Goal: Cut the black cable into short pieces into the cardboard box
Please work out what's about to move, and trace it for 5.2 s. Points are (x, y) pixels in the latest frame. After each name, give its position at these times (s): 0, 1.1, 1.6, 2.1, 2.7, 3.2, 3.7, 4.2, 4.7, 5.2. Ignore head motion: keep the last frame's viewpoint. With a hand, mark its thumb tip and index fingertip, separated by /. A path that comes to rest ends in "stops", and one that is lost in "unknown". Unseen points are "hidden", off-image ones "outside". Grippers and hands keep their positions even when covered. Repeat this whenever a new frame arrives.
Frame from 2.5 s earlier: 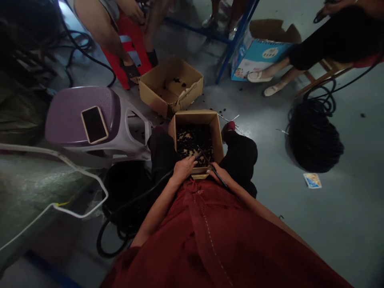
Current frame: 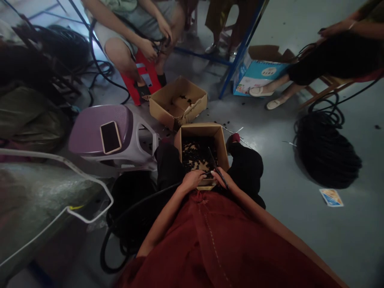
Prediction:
black-handled scissors: (216, 167) (228, 163) (236, 156) (231, 158) (214, 174) (215, 174) (217, 177) stops
long black cable: (205, 174) (204, 177) (213, 173) (209, 169) (193, 158) (197, 162) (200, 165) (201, 167) stops
left hand: (205, 176)/(206, 176) (196, 185)/(200, 182) (205, 181)/(209, 180) (206, 176)/(208, 174) (194, 163)/(193, 157) (197, 166)/(197, 160) (200, 168)/(200, 163) (200, 169)/(201, 164) (202, 171)/(203, 166) (204, 171)/(203, 166)
right hand: (212, 173)/(213, 173) (220, 168)/(222, 162) (226, 161)/(229, 156) (219, 161)/(222, 157) (211, 180)/(211, 175) (213, 181)/(213, 175) (213, 180)/(213, 175) (213, 181)/(213, 177) (213, 181)/(214, 176) (218, 183)/(217, 180)

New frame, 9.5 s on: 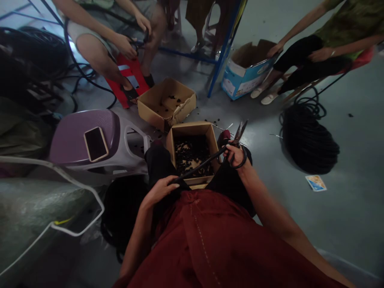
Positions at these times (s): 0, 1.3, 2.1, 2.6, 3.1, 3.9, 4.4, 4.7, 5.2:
black-handled scissors: (236, 144) (216, 153) (214, 155) (213, 155) (214, 156) (209, 176) stops
long black cable: (195, 169) (200, 168) (200, 167) (196, 167) (197, 167) (186, 160) (189, 164) (190, 165) (192, 167)
left hand: (178, 184)/(181, 180) (197, 176)/(199, 171) (196, 174)/(198, 169) (192, 171)/(194, 171) (192, 172)/(195, 170) (184, 165)/(187, 164) (187, 167)/(189, 165) (188, 168)/(191, 167) (190, 169)/(193, 168)
right hand: (226, 147)/(229, 142) (207, 159)/(210, 154) (207, 158)/(208, 156) (205, 157)/(207, 154) (205, 159)/(207, 155) (206, 182)/(206, 178) (201, 179)/(201, 174) (202, 179)/(202, 174) (205, 180)/(204, 177)

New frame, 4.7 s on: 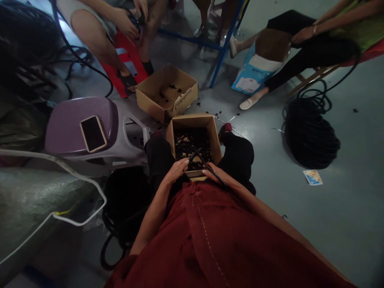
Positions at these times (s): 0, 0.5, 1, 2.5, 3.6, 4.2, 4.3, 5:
black-handled scissors: (206, 166) (208, 167) (208, 168) (213, 162) (208, 170) stops
left hand: (189, 160)/(192, 159) (191, 162)/(193, 161) (191, 162)/(194, 163) (192, 164)/(193, 164) (189, 163)/(191, 158) (192, 166)/(195, 162) (192, 166)/(195, 161) (193, 165)/(193, 169)
right hand: (203, 171)/(203, 166) (206, 173)/(205, 170) (209, 175)/(206, 172) (210, 168)/(210, 167) (206, 175)/(207, 175) (203, 176)/(205, 174) unknown

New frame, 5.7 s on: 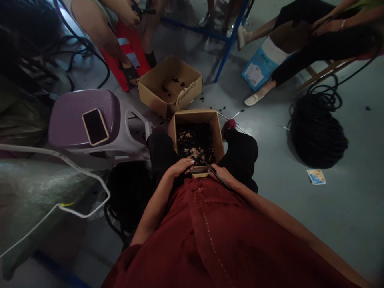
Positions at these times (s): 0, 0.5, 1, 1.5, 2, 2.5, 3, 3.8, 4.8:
black-handled scissors: (211, 167) (211, 167) (215, 155) (222, 147) (259, 121) (226, 137) (230, 134) (217, 138) (212, 166)
long black cable: (196, 161) (195, 159) (197, 157) (203, 162) (189, 160) (165, 157) (182, 154) (199, 150) (194, 155)
left hand: (196, 161)/(197, 165) (196, 160)/(194, 166) (197, 161)/(198, 163) (200, 171)/(204, 168) (152, 185)/(155, 184) (120, 174)/(119, 171) (157, 164)/(158, 156) (198, 154)/(198, 157) (194, 157)/(192, 165)
right hand: (211, 173)/(210, 172) (211, 173)/(211, 172) (212, 158)/(213, 160) (213, 152)/(217, 147) (243, 126)/(250, 123) (217, 140)/(220, 136) (220, 137)/(223, 133) (209, 147)/(211, 139) (209, 175)/(206, 166)

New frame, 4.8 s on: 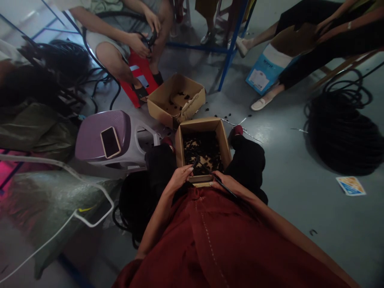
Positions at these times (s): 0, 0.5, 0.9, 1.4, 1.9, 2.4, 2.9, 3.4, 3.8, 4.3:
black-handled scissors: (214, 176) (215, 177) (217, 177) (216, 178) (217, 179) (219, 177) (216, 168) (218, 161) (216, 170) (213, 175)
long black cable: (195, 165) (197, 167) (200, 166) (201, 171) (202, 169) (199, 166) (206, 171) (201, 167) (187, 160) (189, 163)
left hand: (194, 167)/(194, 175) (197, 170)/(194, 178) (202, 168)/(199, 177) (201, 171)/(196, 179) (202, 170)/(197, 178) (199, 167)/(201, 172) (207, 180)/(207, 169) (200, 177)/(201, 171) (185, 167)/(187, 163) (188, 168)/(192, 166)
right hand: (211, 184)/(209, 176) (211, 184)/(210, 178) (215, 183)/(213, 180) (214, 185)/(213, 180) (216, 184)/(214, 180) (216, 180)/(217, 179) (209, 174)/(211, 169) (209, 164)/(212, 159) (212, 176)/(211, 171) (210, 183)/(208, 175)

